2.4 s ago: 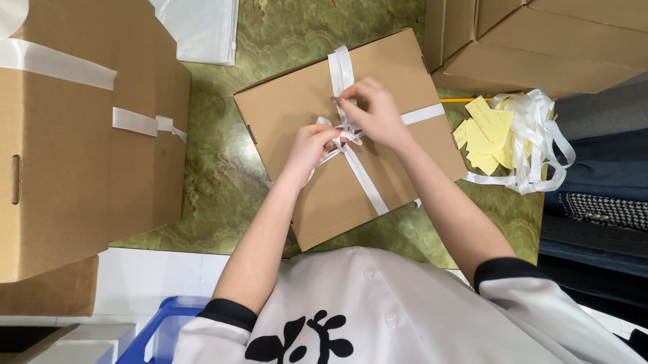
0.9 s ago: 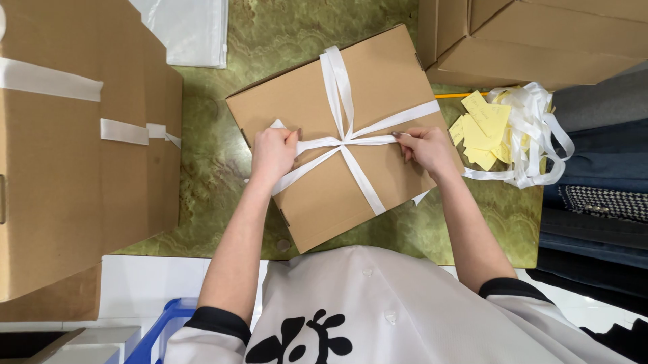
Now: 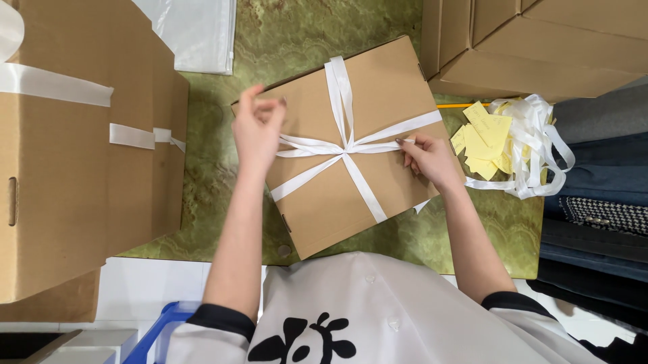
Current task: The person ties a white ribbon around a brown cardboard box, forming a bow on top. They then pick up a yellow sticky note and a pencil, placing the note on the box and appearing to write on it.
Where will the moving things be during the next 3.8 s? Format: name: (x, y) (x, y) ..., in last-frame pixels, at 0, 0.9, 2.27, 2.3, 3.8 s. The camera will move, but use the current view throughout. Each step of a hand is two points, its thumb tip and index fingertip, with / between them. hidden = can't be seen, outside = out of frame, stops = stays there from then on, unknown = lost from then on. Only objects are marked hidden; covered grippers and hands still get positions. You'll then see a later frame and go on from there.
left hand: (284, 102)/(263, 89) (268, 163)/(263, 159) (285, 184)/(277, 187) (285, 183)/(277, 188) (286, 167)/(276, 166)
right hand: (400, 147)/(401, 153) (310, 157)/(310, 142) (332, 129)/(338, 123) (335, 136)/(340, 130) (304, 136)/(310, 131)

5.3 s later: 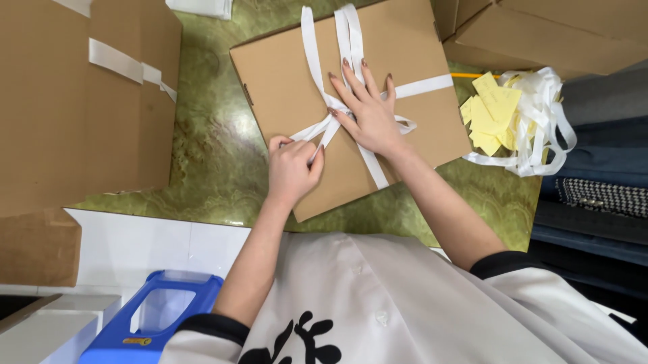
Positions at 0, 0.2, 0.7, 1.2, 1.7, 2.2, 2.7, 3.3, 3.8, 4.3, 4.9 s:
left hand: (318, 147)/(307, 166) (320, 150)/(309, 167) (319, 151)/(312, 165) (319, 150)/(311, 164) (314, 150)/(305, 169) (321, 155)/(311, 167) (322, 166)/(315, 178) (316, 162)/(315, 177) (313, 168)/(310, 191) (318, 170)/(313, 186) (328, 160)/(311, 164)
right hand: (333, 109)/(331, 77) (339, 97)/(339, 74) (354, 72)/(365, 70) (350, 28)/(355, 33) outside (324, 100)/(317, 67) (317, 109)/(309, 78) (318, 107)/(312, 75) (320, 104)/(314, 73) (322, 105)/(315, 74) (369, 72)/(357, 52)

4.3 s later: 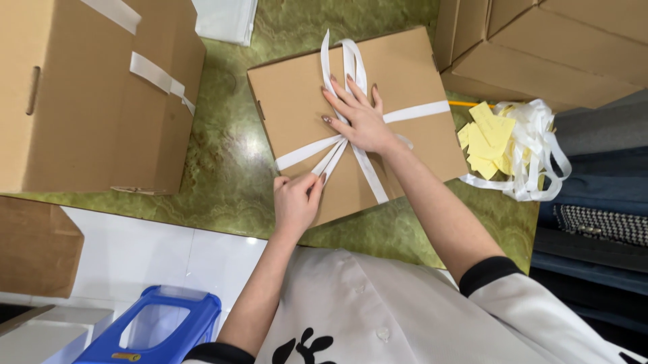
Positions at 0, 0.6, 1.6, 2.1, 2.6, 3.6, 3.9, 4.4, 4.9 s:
white ribbon tied in a bow: (348, 134) (355, 128) stops
left hand: (322, 179)/(316, 193) (331, 170)/(315, 172) (329, 164)/(309, 149) (333, 155)/(324, 156) (347, 146)/(343, 158) (332, 147)/(330, 161) (351, 147)/(338, 160) (335, 106)/(327, 112) (338, 83)/(334, 91)
right hand: (328, 120)/(323, 93) (371, 90)/(361, 73) (375, 138)/(373, 134) (372, 132)/(373, 140) (376, 126)/(377, 137) (378, 123)/(381, 133) (386, 117)/(387, 127) (368, 101)/(368, 100) (370, 90)/(368, 90)

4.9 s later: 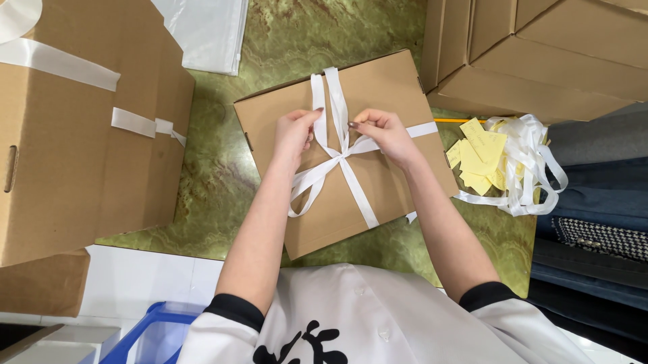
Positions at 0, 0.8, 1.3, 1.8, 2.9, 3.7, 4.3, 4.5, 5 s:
brown cardboard box: (345, 153) (345, 153) (345, 153) (345, 153) (348, 156) (337, 185) (311, 198) (314, 218) (311, 219)
white ribbon tied in a bow: (340, 157) (342, 154) (342, 154) (342, 155) (343, 158) (329, 189) (298, 199) (303, 217) (299, 216)
left hand: (320, 114)/(317, 121) (345, 125)/(335, 127) (334, 98)/(333, 100) (304, 63)/(292, 58) (301, 189)/(256, 178) (275, 234)/(250, 225) (240, 263)/(224, 243) (235, 271)/(223, 250) (227, 260)/(217, 241)
right hand: (350, 124)/(348, 124) (359, 134)/(355, 132) (361, 136)/(358, 136) (366, 140)/(366, 136) (416, 138)/(441, 126) (404, 194)/(415, 172) (391, 228)/(408, 209) (392, 247)/(405, 229) (378, 256)/(396, 234)

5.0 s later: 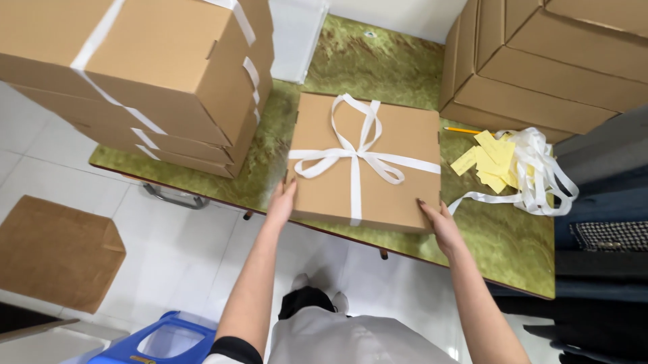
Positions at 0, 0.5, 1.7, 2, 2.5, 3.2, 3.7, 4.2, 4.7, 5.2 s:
brown cardboard box: (364, 160) (359, 135) (373, 115) stops
white ribbon tied in a bow: (356, 154) (352, 131) (362, 119) stops
yellow pencil: (466, 130) (466, 130) (466, 130) (478, 132) (483, 131) (484, 118) (485, 133) (454, 163) (454, 163) (508, 151)
left hand: (300, 176)/(287, 177) (298, 159)/(284, 157) (400, 131)/(394, 111) (404, 131)/(398, 111) (405, 130)/(399, 111) (405, 129)/(399, 110) (404, 128)/(399, 110) (404, 130)/(398, 111) stops
right hand: (416, 200)/(430, 195) (404, 168)/(424, 167) (470, 153)/(473, 151) (461, 147)/(466, 136) (455, 137)/(458, 134) (490, 119)/(488, 121) (471, 135)/(466, 137) (450, 166)/(447, 183) (448, 166)/(443, 180) (498, 161)/(514, 146)

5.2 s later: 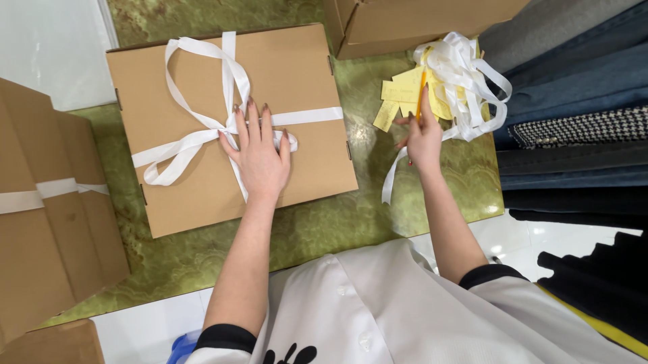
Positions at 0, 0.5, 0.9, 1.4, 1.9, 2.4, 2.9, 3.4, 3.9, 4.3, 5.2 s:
yellow pencil: (419, 106) (451, 120) (430, 119) (431, 108) (429, 105) (432, 96) (465, 80) (428, 93) (354, 143) (344, 145) (322, 136)
yellow sticky note with handwriting: (408, 87) (408, 87) (408, 87) (408, 87) (417, 77) (421, 69) (421, 68) (366, 90) (282, 169) (271, 146) (278, 180)
left hand: (284, 134)/(266, 108) (284, 133)/(267, 108) (285, 132)/(268, 107) (284, 131)/(268, 107) (284, 131)/(268, 107) (285, 132)/(270, 107) (285, 130)/(269, 105) (287, 121)/(295, 122) (248, 129)/(276, 135) (254, 141)/(261, 145) (274, 147)/(257, 132)
right hand: (412, 117)/(425, 89) (444, 132)/(444, 109) (412, 132)/(424, 123) (404, 117)/(423, 111) (411, 114)/(423, 109) (424, 101)/(426, 98) (448, 74)/(451, 78) (402, 101)/(407, 96) (330, 155)/(328, 149) (321, 145)/(325, 143) (299, 141)/(305, 141)

